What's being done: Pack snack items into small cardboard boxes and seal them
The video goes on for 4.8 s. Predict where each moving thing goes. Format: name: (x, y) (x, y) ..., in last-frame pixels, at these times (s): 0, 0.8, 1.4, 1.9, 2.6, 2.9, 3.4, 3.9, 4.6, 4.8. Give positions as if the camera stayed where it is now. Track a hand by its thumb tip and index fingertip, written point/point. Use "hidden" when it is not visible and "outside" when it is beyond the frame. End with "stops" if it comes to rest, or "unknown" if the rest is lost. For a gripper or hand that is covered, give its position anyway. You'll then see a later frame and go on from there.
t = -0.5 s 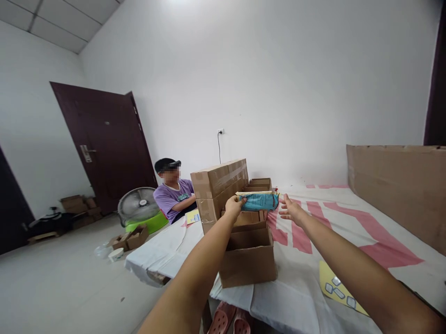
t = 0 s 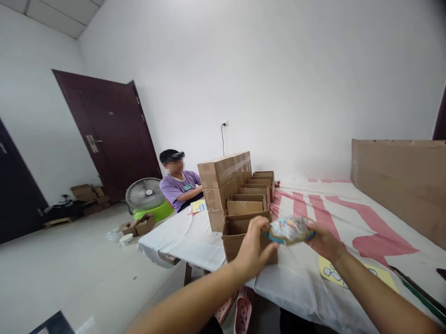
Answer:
small open cardboard box: (242, 238) (249, 235) (250, 232) (250, 231) (250, 229) (251, 227) (251, 226) (249, 224) (246, 221) (246, 221)
blue and white cartoon snack bag: (289, 231) (290, 288) (289, 291) (288, 292) (289, 293) (289, 293) (288, 294) (287, 293) (286, 289) (287, 290)
left hand: (271, 243)/(269, 227) (255, 255)/(246, 250) (254, 251)/(247, 246) (252, 251)/(248, 246) (252, 252)/(248, 243) (254, 253)/(251, 247) (252, 253)/(251, 250) (274, 246)/(280, 242) (275, 282)/(272, 266) (282, 301)/(278, 270)
right hand: (305, 223)/(297, 219) (306, 272)/(302, 263) (305, 273)/(300, 265) (305, 274)/(300, 266) stops

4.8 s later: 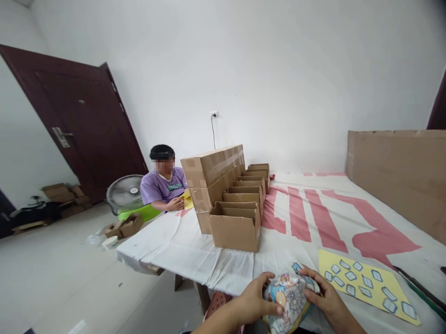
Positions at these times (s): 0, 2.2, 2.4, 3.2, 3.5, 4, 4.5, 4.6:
blue and white cartoon snack bag: (287, 301) (242, 258) (247, 256) (240, 255) stops
left hand: (282, 320)/(276, 278) (224, 246)/(218, 240) (234, 245)/(217, 235) (243, 205)/(246, 194) (244, 203)/(247, 193) (245, 200)/(247, 192) (244, 202)/(247, 188) (241, 204)/(244, 188)

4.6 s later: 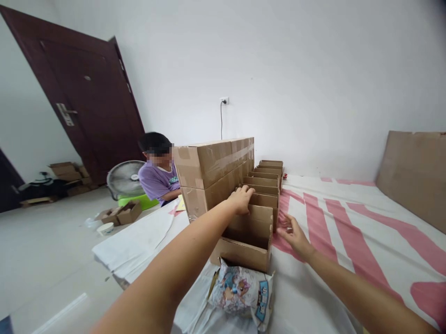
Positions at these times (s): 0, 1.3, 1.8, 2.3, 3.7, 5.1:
small open cardboard box: (245, 241) (252, 231) (251, 233) hidden (252, 228) (250, 222)
blue and white cartoon snack bag: (240, 293) (240, 293) (240, 293) (243, 294) (238, 258) (238, 258)
left hand: (247, 215)/(254, 193) (249, 205)/(251, 208) (259, 209)/(260, 202) (235, 321)/(251, 272) (240, 228)/(240, 222) (181, 226)/(178, 219)
right hand: (278, 228)/(283, 214) (266, 250)/(279, 216) (263, 251)/(279, 221) unknown

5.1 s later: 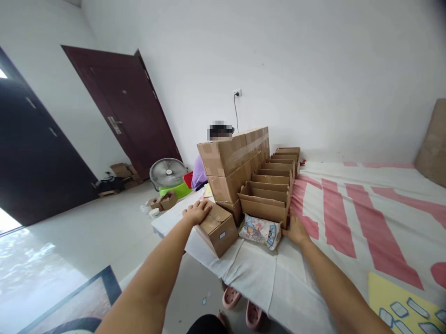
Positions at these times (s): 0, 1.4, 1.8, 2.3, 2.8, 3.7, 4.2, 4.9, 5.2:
small taped cardboard box: (217, 228) (294, 288) (293, 291) (295, 295) (293, 301) (291, 297) (291, 296) stops
green utility knife: hidden outside outside (295, 256) (263, 262) (344, 266) (352, 271) (371, 273) (390, 282)
left hand: (210, 206)/(207, 202) (272, 253)/(266, 240) (256, 263)/(262, 239) stops
right hand: (281, 226)/(289, 206) outside outside (306, 244)/(282, 237) (269, 249)/(260, 246) (341, 260)/(322, 266) (347, 262)/(329, 268) (369, 268)/(340, 270) (402, 279)/(350, 271)

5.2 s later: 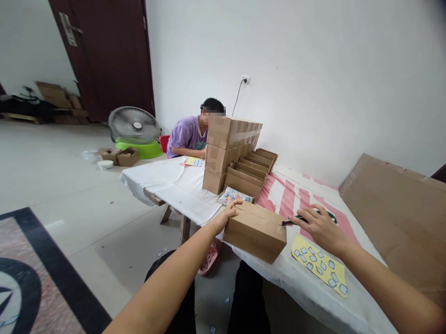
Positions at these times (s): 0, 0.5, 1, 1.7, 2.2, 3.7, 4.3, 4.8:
green utility knife: (309, 218) (359, 271) (363, 276) (378, 290) stops
left hand: (236, 214)/(242, 203) (237, 213)/(241, 203) (237, 212)/(242, 202) (237, 212)/(242, 202) (237, 212)/(241, 202) (226, 225)/(241, 230) (235, 224)/(234, 227) (225, 244)/(223, 244)
right hand: (313, 221)/(292, 219) (363, 278)/(357, 266) (319, 241)/(315, 237) (298, 253)/(299, 258) (305, 290)/(302, 283) (278, 268)/(269, 241) (284, 237)/(284, 235) (278, 265)/(277, 230)

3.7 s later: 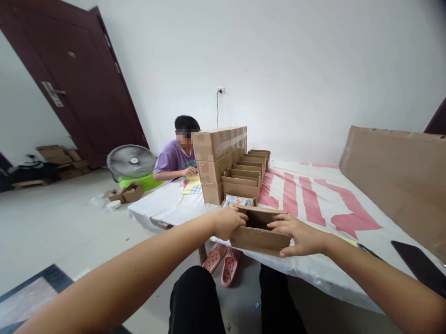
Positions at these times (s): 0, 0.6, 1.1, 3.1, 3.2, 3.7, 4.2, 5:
small taped cardboard box: (260, 231) (260, 228) (260, 233) (271, 235) (264, 230) (245, 218) stops
green and white drink carton: hidden hidden (266, 244) hidden (262, 217) (270, 193) (266, 174) (266, 176)
left hand: (227, 232)/(243, 232) (235, 229)/(236, 232) (230, 250)/(229, 250) (241, 237)/(245, 235) (237, 231)/(241, 230) (225, 212)/(230, 203) (259, 187)/(256, 172) (258, 184)/(259, 171)
right hand: (282, 259)/(270, 236) (281, 228)/(283, 227) (283, 256)/(275, 223) unknown

